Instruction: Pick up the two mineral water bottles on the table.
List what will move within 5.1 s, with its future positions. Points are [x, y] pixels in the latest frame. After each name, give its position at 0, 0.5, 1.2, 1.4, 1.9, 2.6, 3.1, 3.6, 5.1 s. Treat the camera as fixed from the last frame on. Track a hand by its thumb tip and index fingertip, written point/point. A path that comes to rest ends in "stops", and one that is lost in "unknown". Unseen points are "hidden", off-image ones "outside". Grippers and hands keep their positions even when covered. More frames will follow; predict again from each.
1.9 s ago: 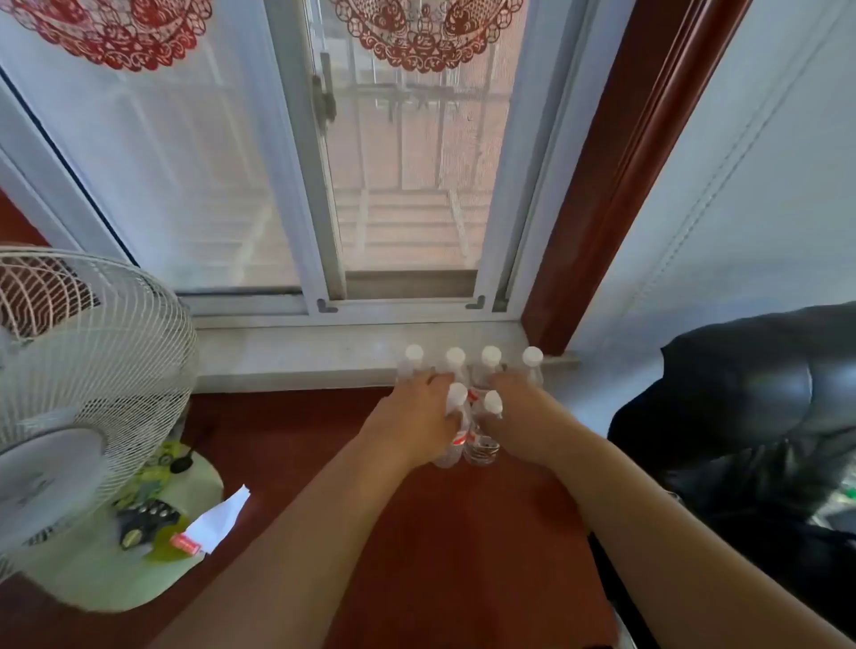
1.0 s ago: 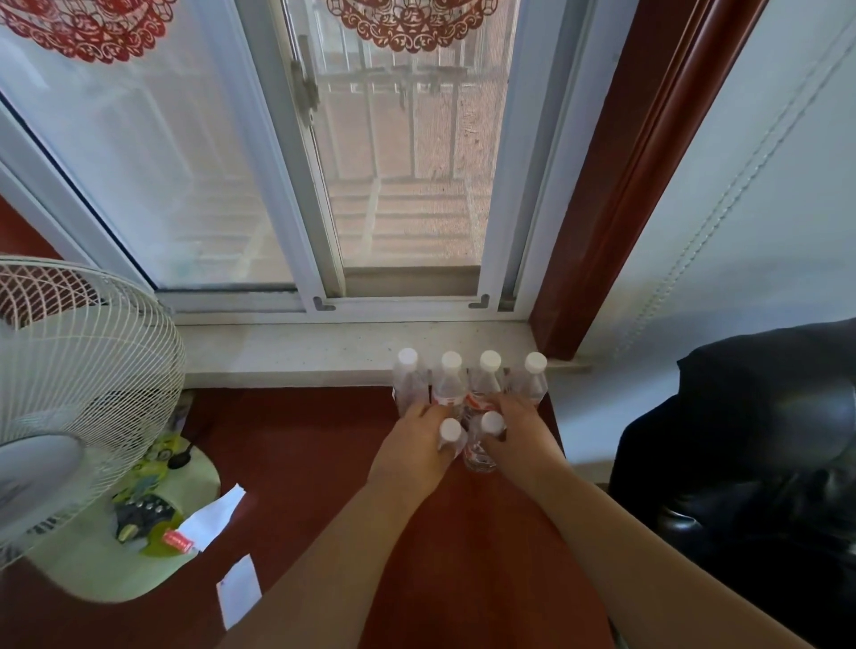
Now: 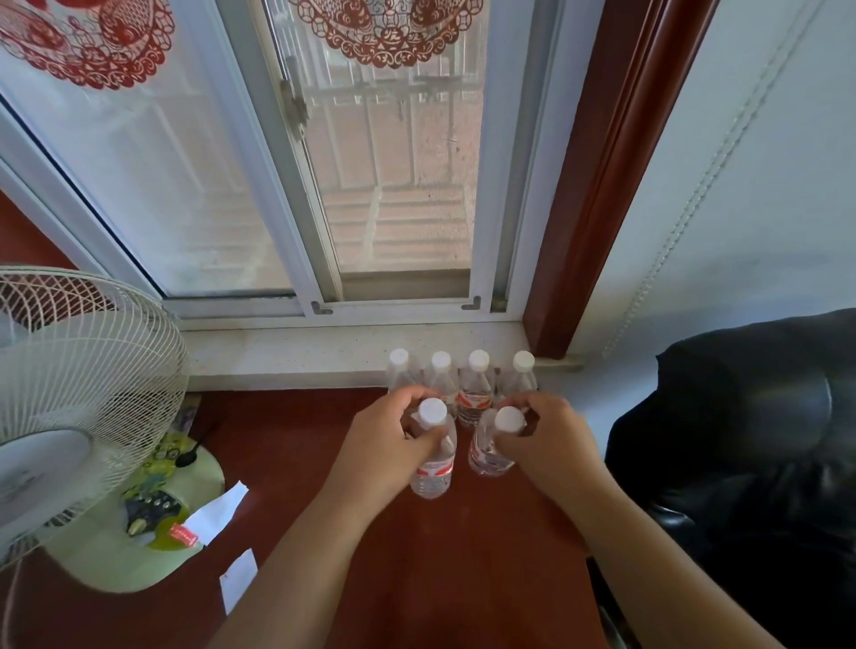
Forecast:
cloudy water bottle with red label: [432, 451] [464, 447] [473, 453] [445, 470] [493, 602] outside hidden outside [512, 592]
clear water bottle with white cap: [496, 443] [531, 447] [551, 470] [522, 490] outside hidden hidden outside [584, 625]
left hand: [446, 431]/[441, 394] [474, 430]/[472, 389] [480, 423]/[485, 372] [466, 441]/[470, 386] [540, 583]/[570, 523] unknown
right hand: [499, 437]/[502, 410] [527, 421]/[535, 388] [542, 426]/[561, 390] [532, 447]/[558, 422] [592, 610]/[642, 580] unknown

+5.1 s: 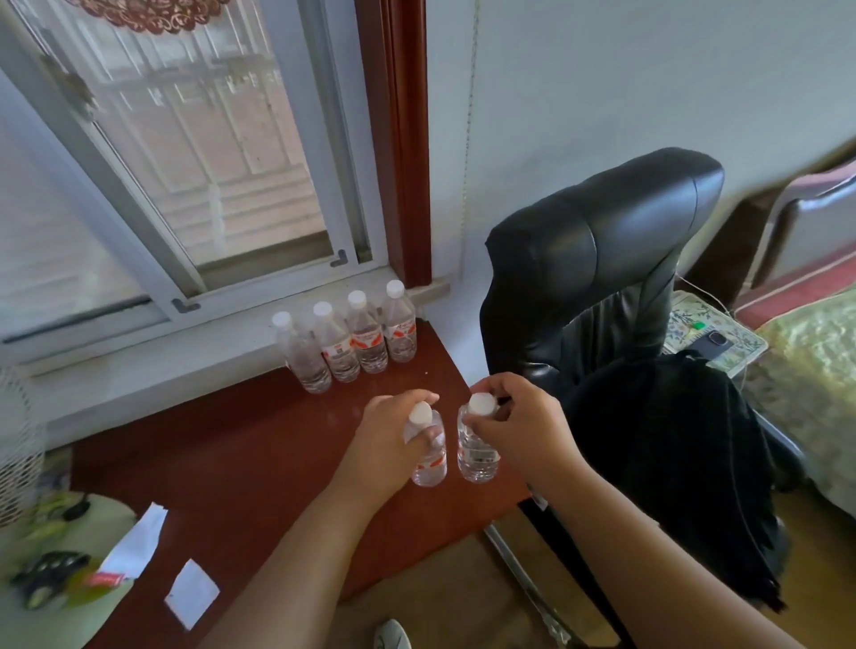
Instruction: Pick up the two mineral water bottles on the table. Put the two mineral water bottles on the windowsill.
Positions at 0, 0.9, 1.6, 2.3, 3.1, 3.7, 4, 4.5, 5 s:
cloudy water bottle with red label: [427, 448] [419, 473] [439, 437] [680, 455] hidden hidden hidden hidden hidden
clear water bottle with white cap: [479, 439] [459, 475] [490, 452] [785, 538] hidden hidden hidden hidden hidden
left hand: [438, 431]/[441, 397] [432, 475]/[426, 430] [455, 462]/[431, 397] [672, 505]/[704, 395] unknown
right hand: [466, 417]/[473, 393] [445, 473]/[453, 429] [478, 473]/[494, 425] [721, 538]/[820, 500] unknown

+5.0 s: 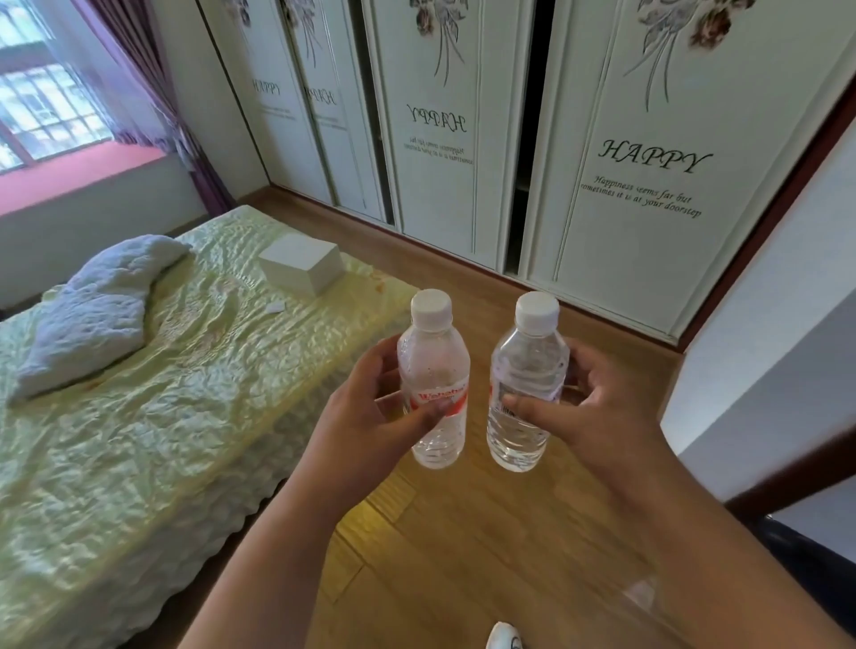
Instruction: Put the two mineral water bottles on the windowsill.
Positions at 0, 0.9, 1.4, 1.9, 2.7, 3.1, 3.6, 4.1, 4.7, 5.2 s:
cloudy water bottle with red label: [435, 383] [452, 195] [440, 170] [458, 119] [430, 87] [392, 83] [370, 78] [380, 56] [357, 61] [308, 61]
clear water bottle with white cap: [526, 384] [509, 205] [481, 175] [496, 131] [464, 91] [423, 85] [394, 81] [399, 58] [377, 59] [329, 59]
left hand: [455, 405]/[419, 339] [463, 202]/[449, 177] [448, 173]/[437, 156] [467, 122]/[452, 109] [437, 88]/[425, 81] [400, 84]/[385, 75] [379, 76]/[361, 74] [389, 58]/[371, 50] [364, 64]/[349, 56] [315, 60]/[299, 57]
right hand: [510, 403]/[533, 338] [491, 205]/[521, 190] [469, 178]/[490, 163] [487, 133]/[500, 120] [456, 95]/[466, 82] [418, 88]/[425, 78] [391, 84]/[391, 75] [398, 60]/[395, 53] [376, 59]/[374, 57] [326, 61]/[326, 55]

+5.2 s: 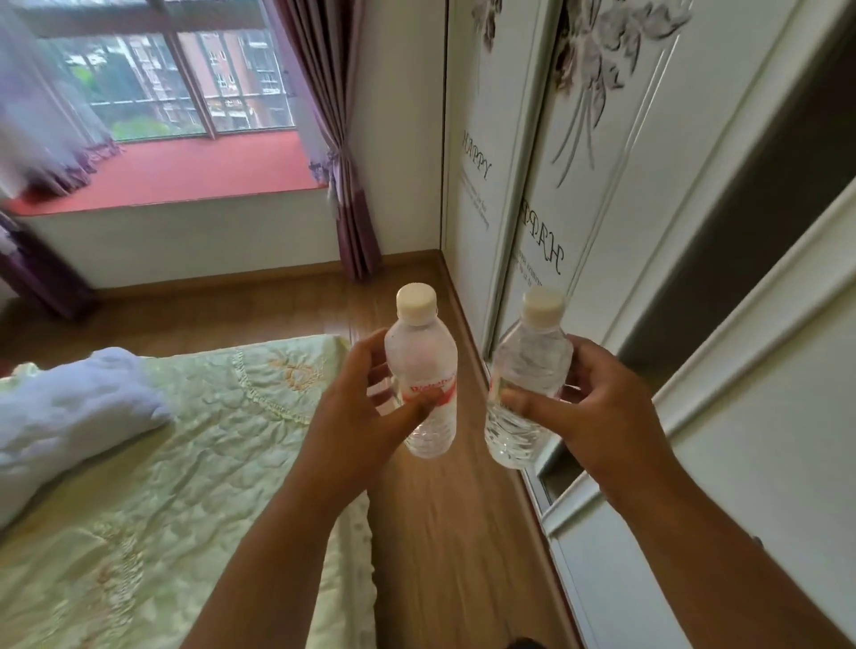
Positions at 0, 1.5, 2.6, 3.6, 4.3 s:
cloudy water bottle with red label: [423, 373] [341, 127] [314, 82] [216, 75] [143, 66]
clear water bottle with white cap: [527, 381] [382, 130] [351, 86] [251, 70] [173, 74]
left hand: [445, 396]/[407, 332] [349, 132]/[331, 114] [322, 82]/[302, 75] [221, 73]/[203, 68] [152, 63]/[130, 63]
right hand: [507, 395]/[532, 342] [372, 132]/[386, 121] [346, 90]/[348, 79] [247, 74]/[247, 63] [171, 78]/[166, 68]

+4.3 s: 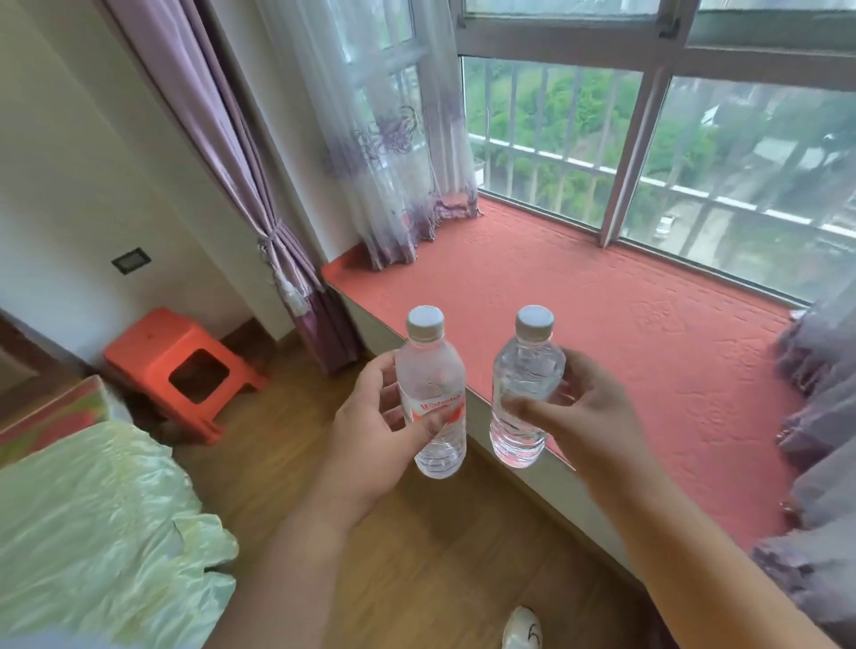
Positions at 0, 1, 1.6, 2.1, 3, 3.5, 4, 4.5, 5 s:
cloudy water bottle with red label: [432, 395] [637, 257] [676, 303] [677, 332] [702, 362] [746, 384] [775, 371] stops
clear water bottle with white cap: [526, 388] [722, 276] [752, 313] [753, 338] [747, 336] [747, 336] [746, 343] stops
left hand: [456, 414]/[417, 351] [646, 244]/[647, 216] [690, 296]/[684, 269] [687, 329]/[683, 304] [704, 357]/[709, 333] [726, 365]/[731, 340] [741, 340]/[761, 320] stops
right hand: [508, 408]/[523, 357] [695, 276]/[739, 264] [727, 315]/[768, 301] [733, 342]/[762, 328] [755, 361]/[773, 335] [740, 372]/[762, 352] [767, 364]/[788, 342] [770, 361]/[790, 341] [774, 362]/[789, 342]

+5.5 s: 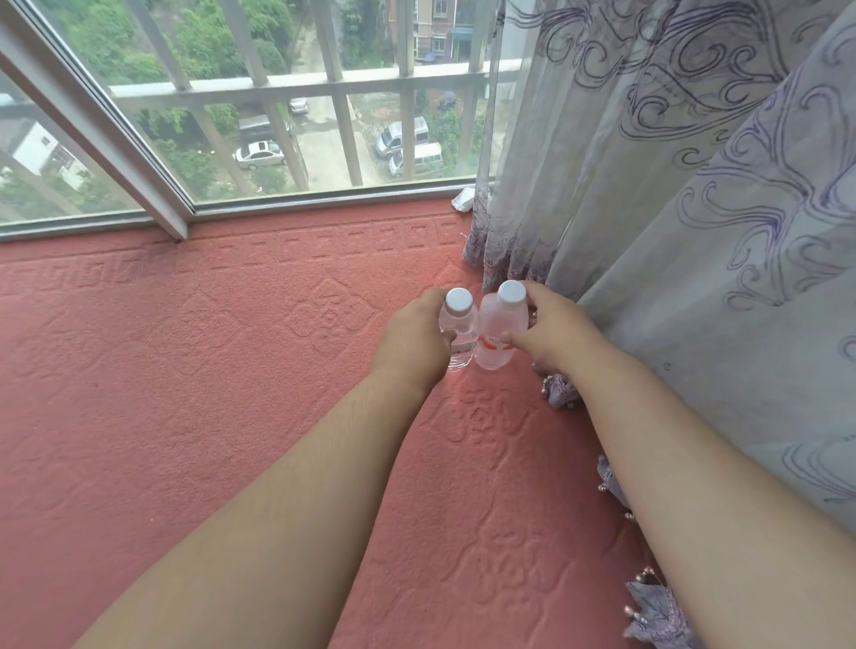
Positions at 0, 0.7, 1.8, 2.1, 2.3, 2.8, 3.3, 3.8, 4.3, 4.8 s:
cloudy water bottle with red label: [502, 325] [509, 330] [508, 342] [508, 342] [508, 342] [508, 342] [508, 342] hidden hidden hidden
clear water bottle with white cap: [459, 329] [459, 334] [449, 351] [449, 351] [449, 351] [449, 351] [449, 351] hidden hidden hidden
left hand: [446, 331]/[450, 292] [454, 328]/[436, 275] unknown
right hand: [499, 333]/[499, 296] [525, 345]/[541, 267] unknown

